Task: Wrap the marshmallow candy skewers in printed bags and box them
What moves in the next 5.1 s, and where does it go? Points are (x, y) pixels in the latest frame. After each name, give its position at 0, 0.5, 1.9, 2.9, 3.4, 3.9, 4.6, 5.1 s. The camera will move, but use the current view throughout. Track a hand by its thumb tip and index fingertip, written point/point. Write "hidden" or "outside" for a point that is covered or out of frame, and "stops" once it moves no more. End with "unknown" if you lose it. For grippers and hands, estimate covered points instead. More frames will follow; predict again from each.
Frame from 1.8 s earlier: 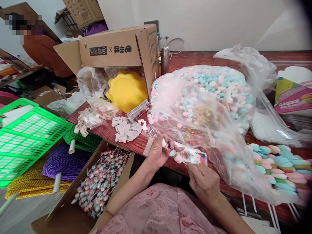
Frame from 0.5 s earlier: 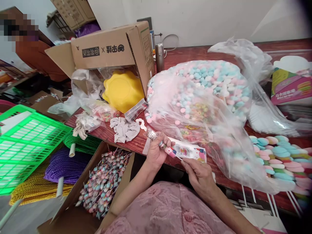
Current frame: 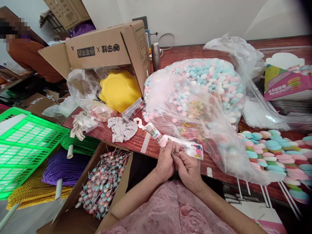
pastel marshmallow skewer: (160, 138) (181, 169) (177, 150) (180, 131) (181, 135) (178, 135) (201, 167) (199, 213)
printed clear candy bag: (156, 134) (181, 167) (177, 149) (182, 126) (185, 130) (180, 130) (208, 168) (204, 220)
gold twist tie: hidden hidden hidden (173, 150) (173, 149) (173, 148) (178, 158) (181, 179)
left hand: (171, 140)/(173, 153) (193, 183)/(178, 192) (174, 157)/(175, 165) (176, 142)/(178, 147) (175, 147)/(177, 153) (170, 144)/(171, 152) (181, 165)/(179, 168) (182, 196)/(176, 192)
right hand: (174, 156)/(174, 165) (183, 166)/(173, 166) (185, 136)/(180, 137) (179, 146)/(172, 145) (179, 149)/(168, 144) (176, 150)/(170, 143) (183, 164)/(187, 170) (192, 190)/(175, 194)

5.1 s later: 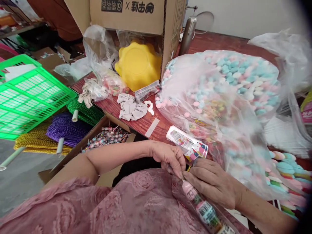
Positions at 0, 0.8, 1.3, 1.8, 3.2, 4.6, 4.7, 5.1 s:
pastel marshmallow skewer: (201, 205) (205, 118) (189, 123) (183, 123) (176, 133) (175, 142) (172, 148) (165, 163)
printed clear candy bag: (206, 213) (206, 112) (190, 120) (182, 123) (175, 134) (174, 142) (171, 149) (160, 162)
gold twist tie: (188, 170) (187, 143) (187, 132) (194, 122) (180, 132) (181, 136) (180, 139) (178, 157)
left hand: (188, 186)/(179, 180) (200, 155)/(193, 160) (183, 139)/(185, 140) (189, 128)/(192, 114) (180, 133)/(179, 142) (182, 137)/(176, 146) (185, 141)/(176, 150) (180, 164)/(174, 166)
right hand: (196, 183)/(178, 182) (214, 140)/(203, 145) (191, 136)/(189, 140) (196, 120)/(187, 121) (184, 140)/(178, 143) (180, 141)/(180, 144) (183, 146)/(182, 148) (187, 162)/(178, 168)

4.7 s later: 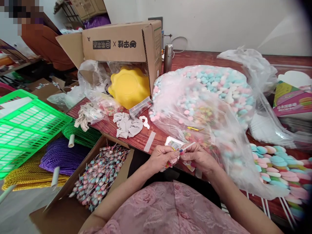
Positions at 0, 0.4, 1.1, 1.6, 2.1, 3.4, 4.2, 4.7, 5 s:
pastel marshmallow skewer: (171, 161) (166, 178) (168, 172) (180, 150) (180, 150) hidden hidden hidden hidden
printed clear candy bag: (170, 161) (162, 178) (166, 171) (182, 145) (179, 151) hidden hidden hidden hidden
gold twist tie: (177, 150) (177, 169) (177, 179) (176, 167) (183, 144) hidden hidden hidden hidden
left hand: (181, 152)/(175, 162) (180, 176)/(175, 180) (167, 187)/(164, 179) (183, 144)/(190, 148) (186, 154)/(189, 149) (179, 156)/(192, 155) (185, 154)/(188, 156) (187, 150)/(185, 154) (186, 150)/(186, 154)
right hand: (180, 157)/(181, 159) (186, 172)/(180, 180) (181, 179)/(180, 181) (180, 161)/(182, 171) (187, 147)/(185, 153) (294, 190)/(290, 186) (267, 149)/(257, 149) unknown

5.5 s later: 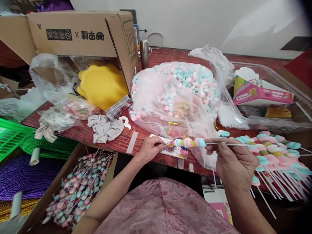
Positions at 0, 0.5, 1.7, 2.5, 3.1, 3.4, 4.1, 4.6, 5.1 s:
pastel marshmallow skewer: (190, 142) (181, 148) (174, 154) (159, 158) (163, 150) (165, 163) (154, 176) (159, 159) (163, 166)
printed clear candy bag: (171, 149) (173, 150) (177, 155) (158, 161) (163, 151) (164, 166) (151, 179) (158, 160) (163, 166)
left hand: (167, 147)/(166, 147) (169, 148)/(169, 151) (183, 162)/(180, 159) (167, 142)/(165, 148) (167, 149)/(171, 155) (166, 153)/(168, 162) (169, 164)/(163, 168) (165, 160)/(162, 168) (169, 168)/(166, 175)
right hand: (220, 143)/(216, 141) (204, 150)/(199, 147) (186, 149)/(182, 147) (180, 135)/(180, 125) (169, 149)/(168, 145) (164, 155)/(162, 151) (178, 160)/(165, 158) (172, 155)/(165, 156) (173, 164)/(176, 170)

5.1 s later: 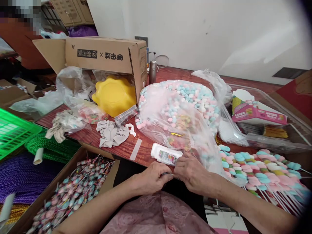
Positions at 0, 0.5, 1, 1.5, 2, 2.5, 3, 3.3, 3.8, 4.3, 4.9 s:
pastel marshmallow skewer: (167, 174) (157, 177) (159, 168) (162, 163) (163, 168) (166, 169) (171, 163) (171, 161) (174, 164) (158, 190) (156, 191)
printed clear candy bag: (167, 174) (156, 179) (159, 170) (161, 165) (162, 170) (165, 171) (171, 163) (173, 161) (177, 163) (156, 190) (154, 190)
gold twist tie: hidden (176, 134) (178, 133) (176, 148) (173, 152) (169, 154) (173, 154) (176, 158) (180, 162) (176, 193) (170, 198)
left hand: (173, 177)/(169, 184) (168, 162)/(167, 171) (166, 153)/(166, 159) (176, 150)/(173, 154) (174, 156)/(173, 159) (177, 156)/(175, 160) (177, 156)/(174, 163) (178, 160)/(175, 170) (182, 166)/(178, 175) (179, 196)/(174, 194) (168, 204)/(171, 199)
right hand: (176, 173)/(178, 180) (179, 135)/(181, 137) (185, 129)/(181, 131) (180, 149)/(173, 150) (177, 155)/(175, 160) (178, 156)/(170, 154) (178, 160)/(186, 149) (177, 164)/(177, 159) (179, 169)/(182, 172) (186, 198)/(175, 197) (178, 200)/(173, 201)

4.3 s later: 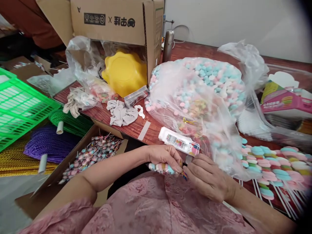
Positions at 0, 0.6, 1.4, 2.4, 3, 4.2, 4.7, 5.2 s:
pastel marshmallow skewer: (165, 168) (162, 169) (199, 176) (109, 155) hidden hidden hidden hidden
printed clear candy bag: (163, 168) (160, 168) (200, 180) (108, 155) hidden hidden hidden hidden
gold twist tie: (183, 174) (176, 177) hidden (121, 156) hidden hidden hidden hidden
pastel marshmallow skewer: hidden hidden hidden hidden hidden hidden (232, 144) (217, 146)
left hand: (186, 176)/(180, 174) (174, 181)/(177, 178) (203, 148)/(207, 137) (111, 156)/(115, 159) (175, 144)/(182, 145) (176, 141)/(178, 144) (181, 144)/(179, 145) (176, 139)/(176, 143)
right hand: (194, 179)/(181, 177) (184, 180)/(179, 180) (190, 151)/(189, 160) (160, 157)/(158, 153) (293, 162)/(284, 158) unknown

